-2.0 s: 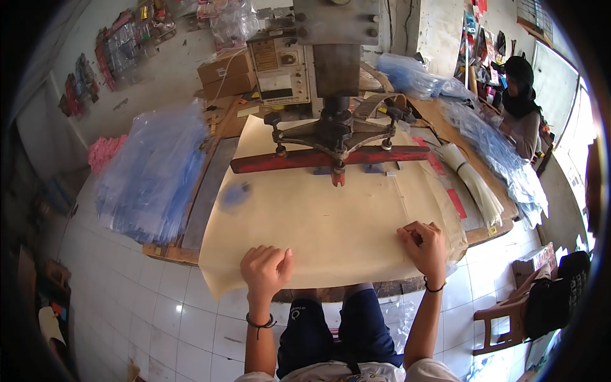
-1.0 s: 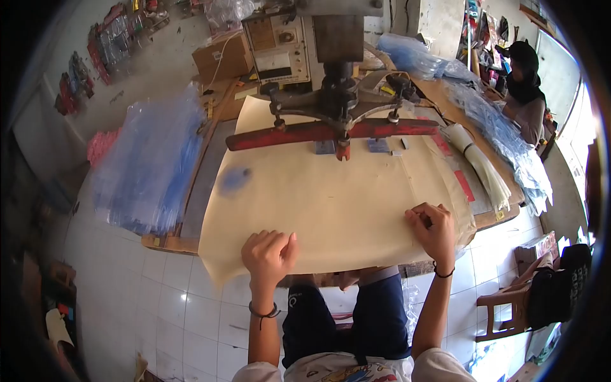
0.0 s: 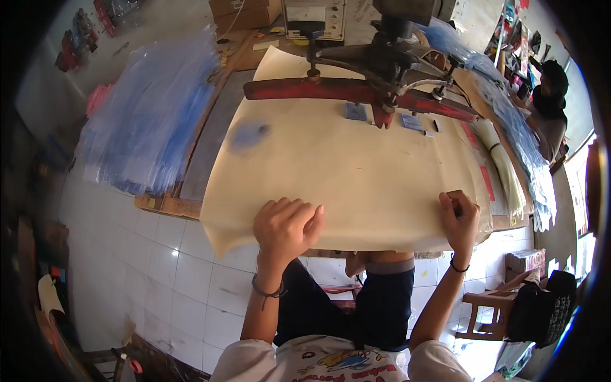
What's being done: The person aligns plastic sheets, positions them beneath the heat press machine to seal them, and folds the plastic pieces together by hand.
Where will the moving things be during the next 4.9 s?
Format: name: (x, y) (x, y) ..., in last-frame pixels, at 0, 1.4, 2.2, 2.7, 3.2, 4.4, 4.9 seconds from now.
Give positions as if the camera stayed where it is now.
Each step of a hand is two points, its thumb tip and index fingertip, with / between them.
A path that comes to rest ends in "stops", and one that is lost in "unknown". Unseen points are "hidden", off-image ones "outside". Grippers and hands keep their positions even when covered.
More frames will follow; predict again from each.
small stack of blue plastic squares: (356, 112) (356, 111) (367, 156) (368, 155) (367, 146) (375, 150) (382, 151)
small stack of blue plastic squares: (411, 122) hidden (403, 164) (405, 172) (401, 167) (410, 157) (405, 160)
left hand: (318, 204)/(302, 227) (337, 139)/(341, 116) (357, 177)/(359, 144) (361, 176)/(360, 147) (364, 161)/(360, 161) (369, 156)/(360, 163) (377, 151)/(379, 166)
right hand: (442, 194)/(446, 201) (408, 147)/(413, 124) (411, 181)/(406, 152) (405, 188)/(410, 156) (403, 179)/(399, 147) (405, 153)/(402, 154) (402, 161)/(392, 161)

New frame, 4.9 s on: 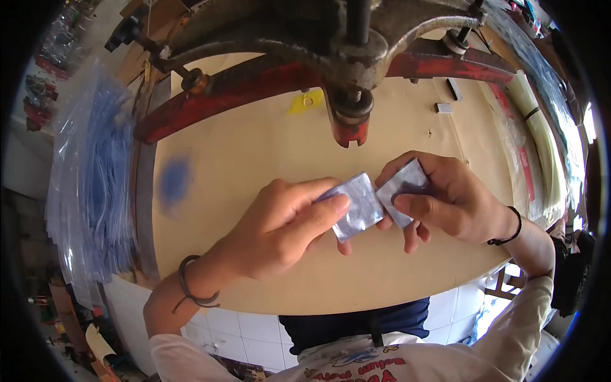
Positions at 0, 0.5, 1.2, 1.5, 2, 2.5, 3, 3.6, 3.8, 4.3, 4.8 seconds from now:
small stack of blue plastic squares: (353, 205) (354, 207) (352, 224) (347, 203) (343, 205) (344, 213) (342, 211) (345, 213) (356, 215) (370, 218) (367, 199)
small stack of blue plastic squares: (405, 191) (404, 190) (401, 188) (397, 187) (398, 209) (409, 208) (405, 211) (402, 209) (398, 210) (376, 214) (373, 195)
left hand: (346, 199)/(357, 212) (357, 244)/(368, 187) (353, 261)/(351, 199) (359, 236)/(353, 177) (348, 246)/(350, 183) (347, 248)/(348, 195) (343, 247)/(344, 192) (346, 247)/(347, 194) (366, 246)/(359, 192) (379, 243)/(353, 208) (358, 236)/(345, 206)
right hand: (398, 204)/(382, 195) (409, 179)/(382, 186) (423, 144)/(390, 208) (421, 179)/(382, 197) (405, 234)/(388, 184) (402, 234)/(403, 185) (402, 235)/(399, 191) (405, 240)/(398, 186) (396, 247)/(388, 178) (384, 231)/(371, 208) (385, 216)/(368, 185)

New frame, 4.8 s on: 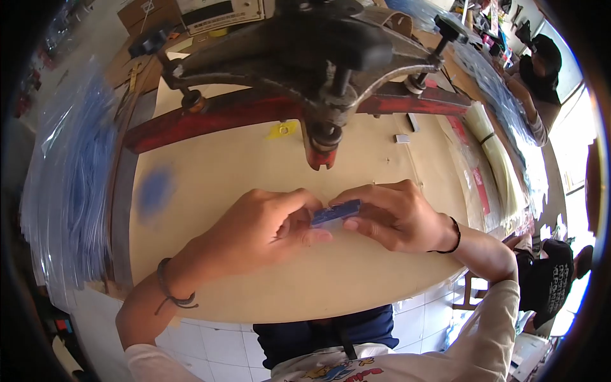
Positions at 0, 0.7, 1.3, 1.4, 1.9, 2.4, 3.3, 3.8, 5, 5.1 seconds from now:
small stack of blue plastic squares: (333, 214) (340, 228) (348, 224) (348, 224) (348, 223) (326, 233) (226, 242) (213, 259) (225, 230) (225, 231)
small stack of blue plastic squares: (338, 211) (343, 226) (351, 222) (351, 222) (351, 220) (326, 233) (226, 242) (213, 259) (225, 230) (225, 231)
left hand: (327, 245)/(314, 220) (319, 242)/(305, 229) (329, 237)/(314, 221) (329, 237)/(313, 219) (329, 241)/(318, 223) (220, 258)/(198, 231) (149, 198)/(147, 192) (147, 219)/(144, 214) (222, 265)/(213, 213) (221, 266)/(213, 215)
right hand: (349, 227)/(334, 202) (353, 236)/(336, 213) (349, 235)/(338, 211) (348, 234)/(337, 210) (350, 236)/(348, 215) (329, 248)/(334, 227) (231, 238)/(233, 217) (182, 254)/(179, 215) (248, 253)/(251, 209) (249, 260)/(245, 205)

